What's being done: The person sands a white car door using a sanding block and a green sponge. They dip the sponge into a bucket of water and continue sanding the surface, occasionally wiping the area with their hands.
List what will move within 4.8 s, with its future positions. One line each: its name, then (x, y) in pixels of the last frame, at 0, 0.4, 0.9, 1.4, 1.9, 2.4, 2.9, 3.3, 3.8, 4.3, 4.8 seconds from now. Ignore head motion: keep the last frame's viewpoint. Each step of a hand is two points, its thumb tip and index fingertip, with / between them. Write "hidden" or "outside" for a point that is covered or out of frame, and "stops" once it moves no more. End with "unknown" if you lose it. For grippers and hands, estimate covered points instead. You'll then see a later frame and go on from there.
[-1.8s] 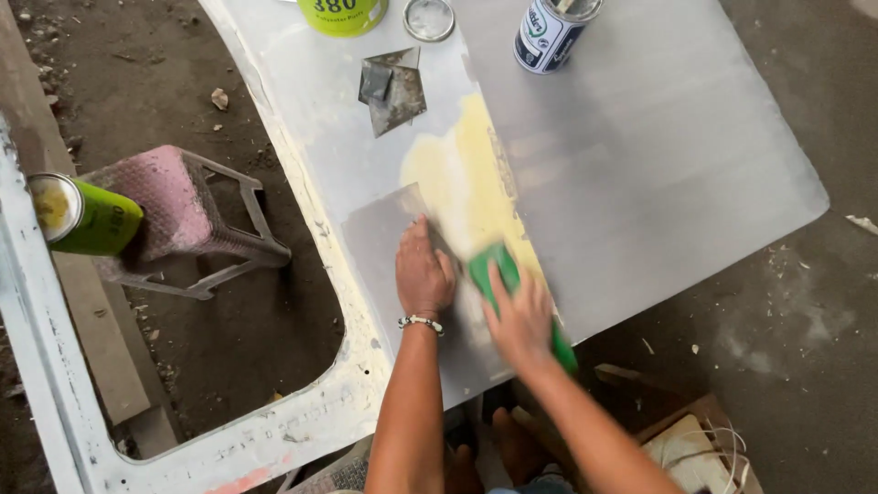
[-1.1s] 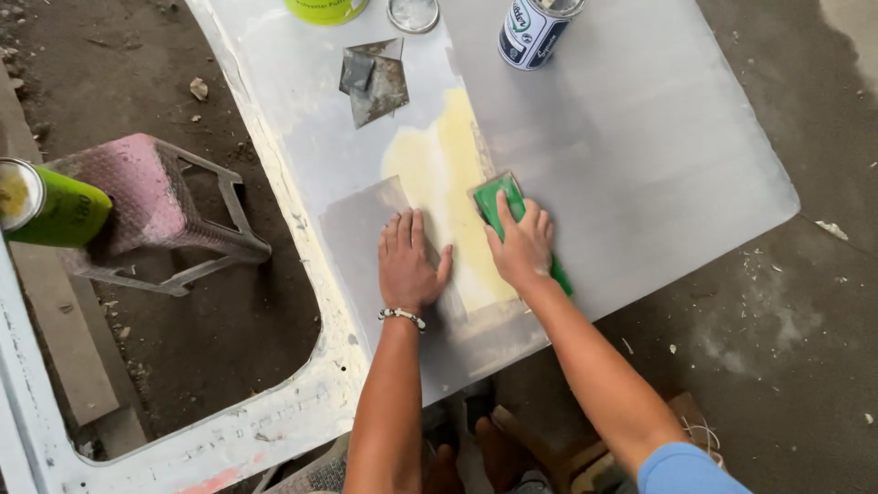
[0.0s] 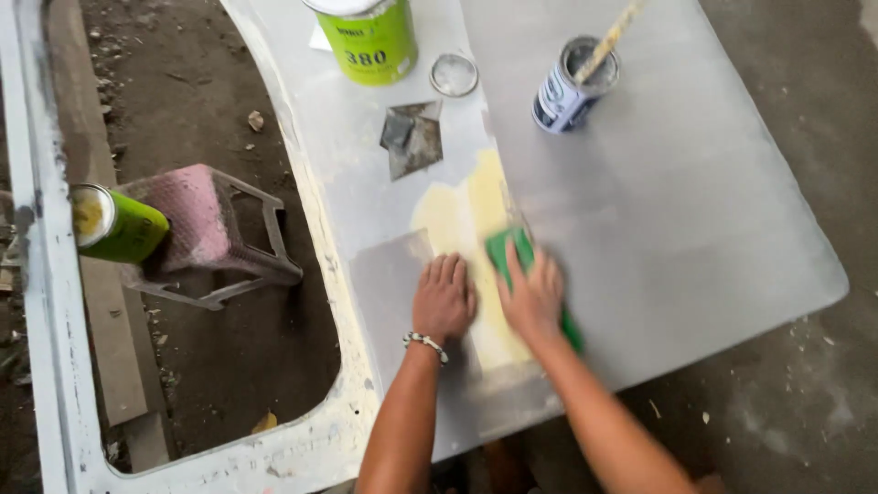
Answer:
green sanding block: (532, 290) (516, 174) (513, 169) (500, 222) (522, 304) (528, 328) (511, 284) (511, 335) (516, 303) (502, 281) (502, 359)
left hand: (470, 286)/(462, 256) (473, 277)/(463, 237) (478, 277)/(461, 237) (465, 275)/(454, 231) (455, 273)/(449, 231) (448, 277)/(444, 237) (449, 266)/(426, 236) (449, 270)/(413, 243) (428, 310)/(409, 282) stops
right hand: (498, 279)/(511, 241) (483, 177)/(494, 142) (481, 160)/(494, 125) (469, 214)/(478, 177) (491, 303)/(500, 266) (496, 328)/(501, 288) (479, 281)/(484, 242) (474, 333)/(475, 293) (484, 299)/(491, 260) (468, 284)/(478, 246) (468, 357)/(471, 316)

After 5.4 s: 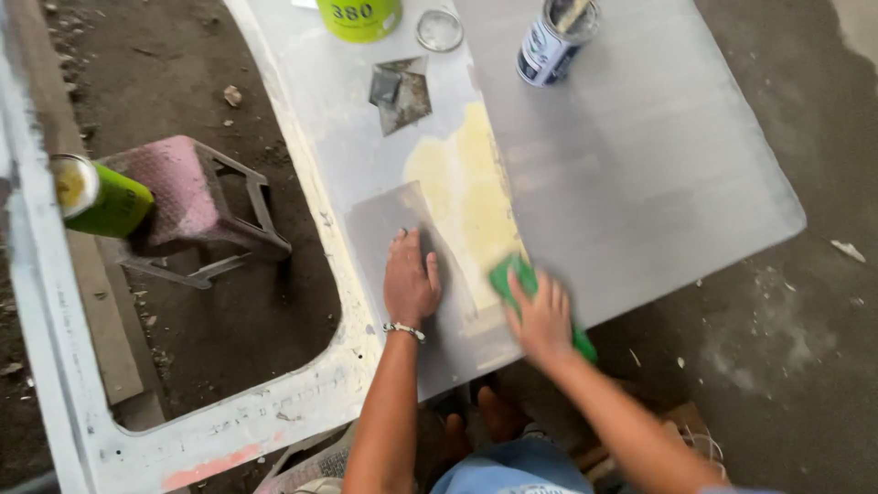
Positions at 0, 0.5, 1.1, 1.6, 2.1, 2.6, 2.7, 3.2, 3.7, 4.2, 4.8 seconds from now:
green sanding block: (542, 310) (548, 261) (520, 284) (502, 275) (486, 238) (464, 164) (463, 155) (463, 177) (475, 150) (494, 129) (499, 179)
right hand: (510, 313)/(512, 274) (516, 252)/(530, 220) (487, 283)/(493, 247) (468, 277)/(469, 240) (452, 235)/(451, 197) (432, 161)/(434, 124) (431, 153)/(435, 115) (431, 179)/(433, 141) (440, 152)/(444, 114) (462, 126)/(469, 90) (466, 177)/(471, 139)

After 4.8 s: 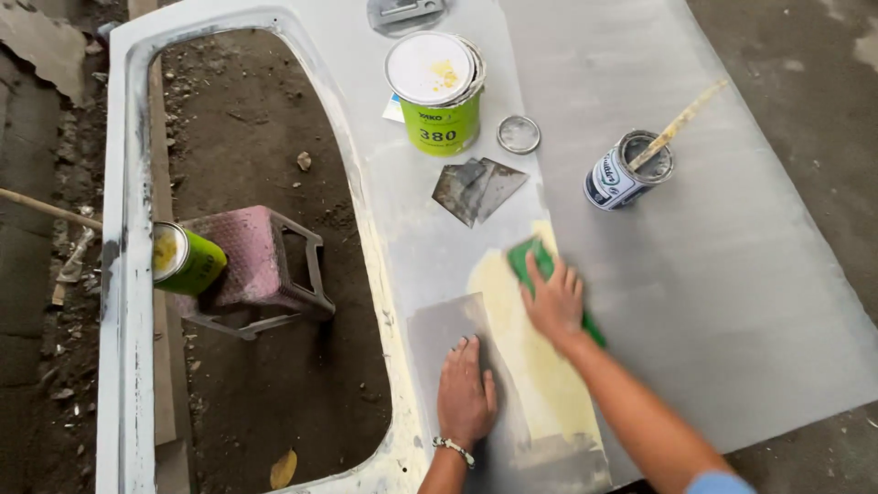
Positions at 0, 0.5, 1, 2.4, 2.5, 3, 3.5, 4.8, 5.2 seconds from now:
green sanding block: (554, 294) (557, 229) (556, 222) (543, 382) (543, 306) (520, 261) (520, 370) (555, 394) (537, 349)
left hand: (484, 371)/(471, 338) (484, 375)/(469, 341) (480, 374)/(465, 341) (480, 372)/(462, 341) (481, 374)/(464, 343) (478, 376)/(450, 343) (476, 373)/(444, 342) (515, 449)/(478, 433) (522, 450)/(472, 435)
right hand: (520, 285)/(528, 250) (526, 224)/(539, 194) (523, 221)/(535, 190) (510, 386)/(505, 348) (508, 300)/(514, 265) (486, 252)/(495, 220) (493, 373)/(482, 336) (530, 402)/(508, 376) (506, 360)/(489, 329)

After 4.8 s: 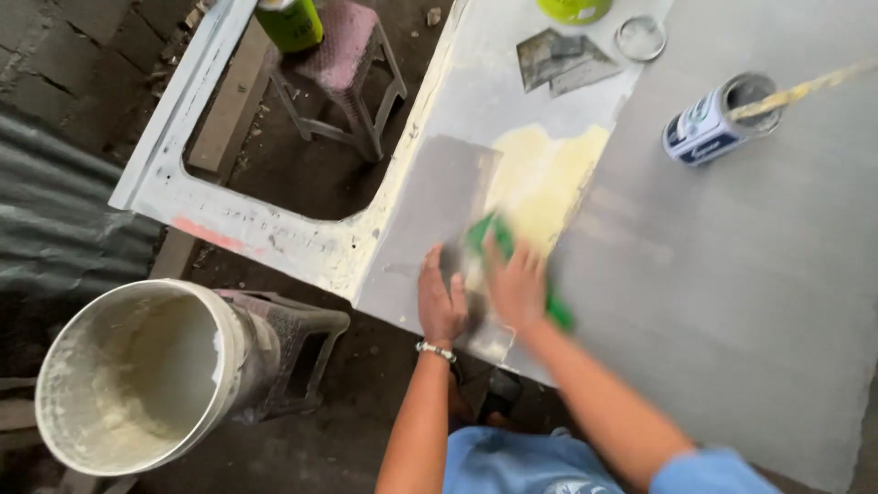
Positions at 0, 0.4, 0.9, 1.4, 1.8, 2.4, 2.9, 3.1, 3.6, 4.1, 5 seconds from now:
green sanding block: (519, 273) (529, 229) (539, 274) (547, 293) (557, 289) (543, 323) (542, 306) (580, 215) (576, 220) (593, 195) (633, 44)
left hand: (459, 275)/(441, 245) (464, 276)/(436, 242) (457, 273)/(427, 242) (462, 269)/(437, 239) (466, 271)/(440, 240) (468, 270)/(445, 238) (479, 270)/(456, 237) (479, 268)/(460, 233) (483, 271)/(464, 236) (489, 270)/(469, 236) (488, 268)/(472, 234)
right hand: (495, 270)/(492, 232) (499, 224)/(502, 186) (508, 270)/(509, 231) (521, 285)/(518, 252) (529, 277)/(536, 239) (511, 327)/(510, 288) (513, 310)/(518, 270) (546, 209)/(559, 171) (542, 220)/(550, 184) (558, 194)/(567, 156) (593, 85)/(596, 50)

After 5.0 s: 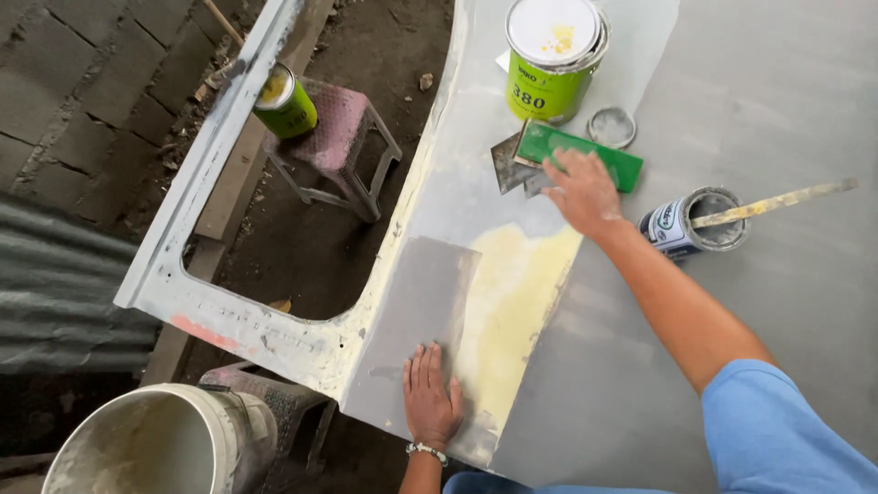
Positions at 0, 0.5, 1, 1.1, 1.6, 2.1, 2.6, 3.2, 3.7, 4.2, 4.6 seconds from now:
left hand: (453, 380)/(435, 346) (448, 387)/(425, 354) (424, 426)/(408, 398) (425, 420)/(408, 394) (441, 411)/(407, 373) (460, 405)/(417, 370) (398, 450)/(366, 423) (361, 487)/(324, 455) outside/(346, 461) outside/(364, 468) (459, 414)/(443, 385)
right hand: (547, 195)/(547, 164) (458, 453)/(469, 394) (460, 404)/(476, 337) outside (455, 377)/(464, 327) (497, 253)/(519, 208) (445, 355)/(432, 322) outside/(376, 489) (401, 489)/(368, 485) (415, 491)/(379, 486) (476, 378)/(490, 333)

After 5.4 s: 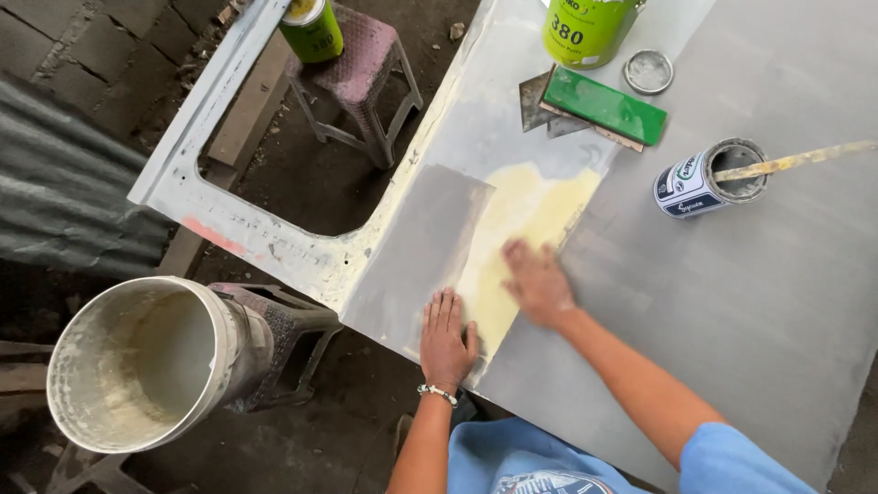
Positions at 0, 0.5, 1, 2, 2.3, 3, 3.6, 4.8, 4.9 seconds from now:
left hand: (471, 323)/(456, 296) (462, 322)/(455, 297) (522, 327)/(514, 286) (546, 287)/(536, 246) (553, 266)/(543, 226) (551, 276)/(537, 235) (536, 305)/(521, 263) (581, 233)/(568, 193) (587, 228)/(573, 187)
right hand: (505, 281)/(508, 245) (473, 350)/(474, 307) (557, 297)/(579, 261) stops

